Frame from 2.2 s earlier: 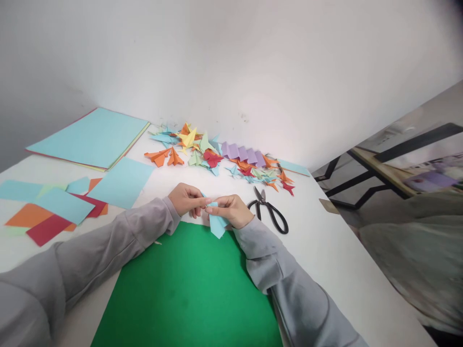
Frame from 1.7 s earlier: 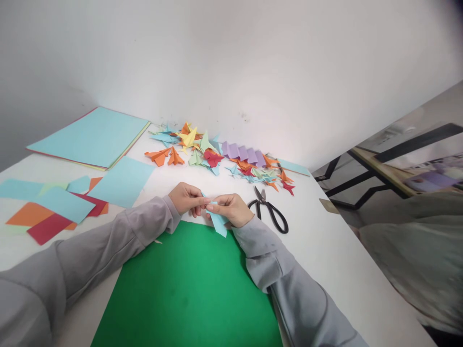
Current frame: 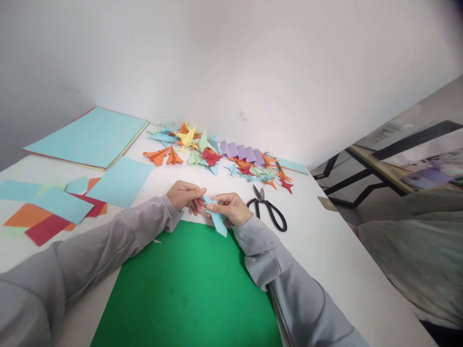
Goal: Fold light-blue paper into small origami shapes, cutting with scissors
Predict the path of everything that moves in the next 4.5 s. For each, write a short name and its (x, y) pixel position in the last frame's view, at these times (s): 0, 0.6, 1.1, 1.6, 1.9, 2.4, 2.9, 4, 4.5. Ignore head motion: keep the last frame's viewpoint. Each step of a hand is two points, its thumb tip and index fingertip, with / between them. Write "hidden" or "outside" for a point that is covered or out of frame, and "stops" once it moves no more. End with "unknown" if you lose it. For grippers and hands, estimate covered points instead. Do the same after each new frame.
light-blue folded paper plane: (214, 213) (214, 213) (213, 210) (212, 201) (210, 188) (214, 195) (214, 193) (217, 195) (215, 197)
left hand: (213, 191)/(203, 202) (214, 191)/(202, 202) (214, 197)/(200, 203) (213, 195)/(202, 199) (206, 181)/(196, 188) (210, 190)/(204, 183) (212, 198)/(210, 194) stops
right hand: (206, 208)/(206, 207) (205, 208)/(206, 208) (207, 203)/(205, 210) (222, 187)/(207, 198) (210, 201)/(220, 179) (210, 196)/(212, 192) (210, 195)/(212, 189) (213, 198)/(214, 195) (213, 198)/(214, 194)

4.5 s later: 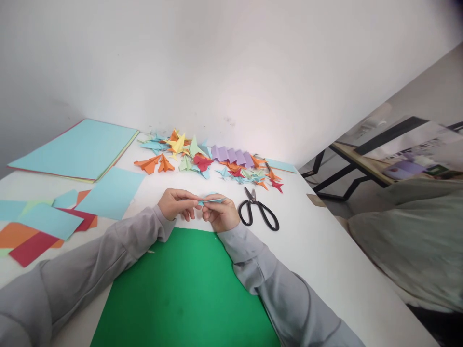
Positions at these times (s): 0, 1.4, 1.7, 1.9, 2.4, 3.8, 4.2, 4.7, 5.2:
left hand: (203, 203)/(202, 200) (206, 207)/(198, 214) (206, 209)/(198, 215) (205, 206)/(196, 214) (206, 204)/(199, 212) (205, 203)/(198, 211) (204, 206)/(198, 213) (204, 204)/(197, 210) (204, 204)/(195, 208)

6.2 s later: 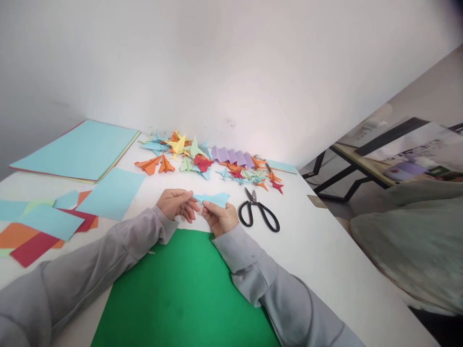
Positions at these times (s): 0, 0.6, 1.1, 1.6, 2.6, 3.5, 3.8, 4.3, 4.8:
left hand: (198, 191)/(196, 202) (201, 196)/(197, 203) (200, 197)/(200, 196) (196, 193)/(194, 190) (200, 207)/(200, 197) (203, 205)/(200, 201) (201, 201)/(198, 200) (203, 203)/(197, 203) (202, 201)/(192, 201)
right hand: (202, 202)/(208, 199) (202, 201)/(208, 200) (203, 205)/(205, 203) (202, 206)/(216, 178) (202, 206)/(200, 200) (203, 201)/(203, 201) (203, 200)/(204, 200) (202, 197)/(203, 203) (201, 197)/(201, 204)

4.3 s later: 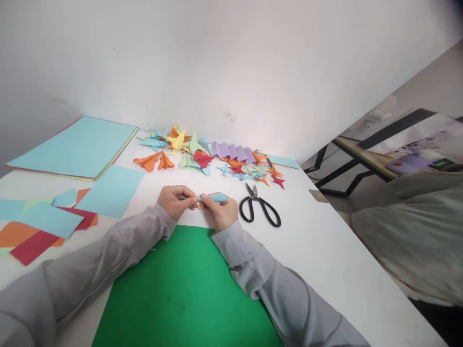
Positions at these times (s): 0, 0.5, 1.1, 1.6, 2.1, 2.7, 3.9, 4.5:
light-blue folded paper plane: (211, 198) (211, 197) (212, 196) (211, 196) (203, 205) (204, 223) (197, 214) (190, 218)
left hand: (203, 199)/(197, 200) (202, 197)/(191, 197) (200, 193)/(192, 192) (207, 200)/(200, 199) (201, 209)/(198, 207) (203, 203)/(194, 207) (206, 202)/(204, 199) (205, 207)/(206, 196)
right hand: (202, 194)/(203, 200) (201, 193)/(201, 201) (203, 193)/(216, 188) (204, 196)/(218, 177) (196, 211)/(198, 203) (191, 212)/(196, 214) (201, 199)/(198, 205) (206, 197)/(205, 201)

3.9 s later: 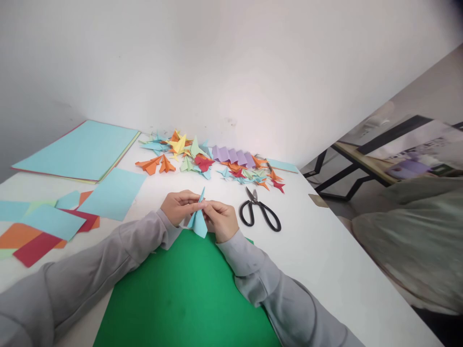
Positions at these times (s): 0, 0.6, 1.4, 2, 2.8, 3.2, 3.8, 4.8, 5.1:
light-blue folded paper plane: (198, 218) (191, 221) (191, 222) (190, 221) (191, 219) (189, 225) (188, 224) (187, 226) (194, 214)
left hand: (207, 206)/(205, 202) (206, 210)/(207, 200) (208, 212)/(210, 203) (207, 211)/(207, 200) (206, 212)/(206, 198) (206, 214)/(207, 201) (209, 215)/(202, 208) (208, 212)/(205, 216) (208, 213)/(207, 211)
right hand: (202, 202)/(199, 209) (207, 200)/(206, 204) (208, 202)/(206, 206) (205, 202)/(206, 205) (208, 203)/(205, 201) (203, 211)/(206, 209) (206, 206)/(205, 206) (207, 204)/(207, 208) (212, 201)/(212, 203)

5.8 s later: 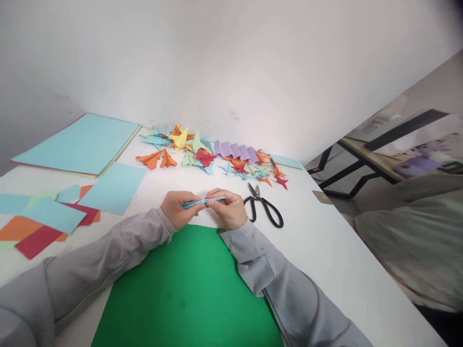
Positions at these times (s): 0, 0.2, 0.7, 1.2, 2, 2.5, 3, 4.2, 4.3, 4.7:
left hand: (205, 205)/(207, 206) (205, 206)/(205, 210) (206, 210)/(208, 206) (206, 205)/(207, 207) (205, 205)/(206, 210) (204, 202)/(204, 203) (199, 192)/(203, 202) (205, 207)/(206, 210) stops
right hand: (206, 203)/(208, 199) (203, 207)/(204, 201) (207, 202)/(209, 200) (207, 201)/(208, 198) (206, 202)/(207, 200) (211, 199)/(212, 196) (215, 195)/(216, 193) (201, 209)/(205, 204) (201, 209)/(205, 205) (206, 203)/(208, 199)

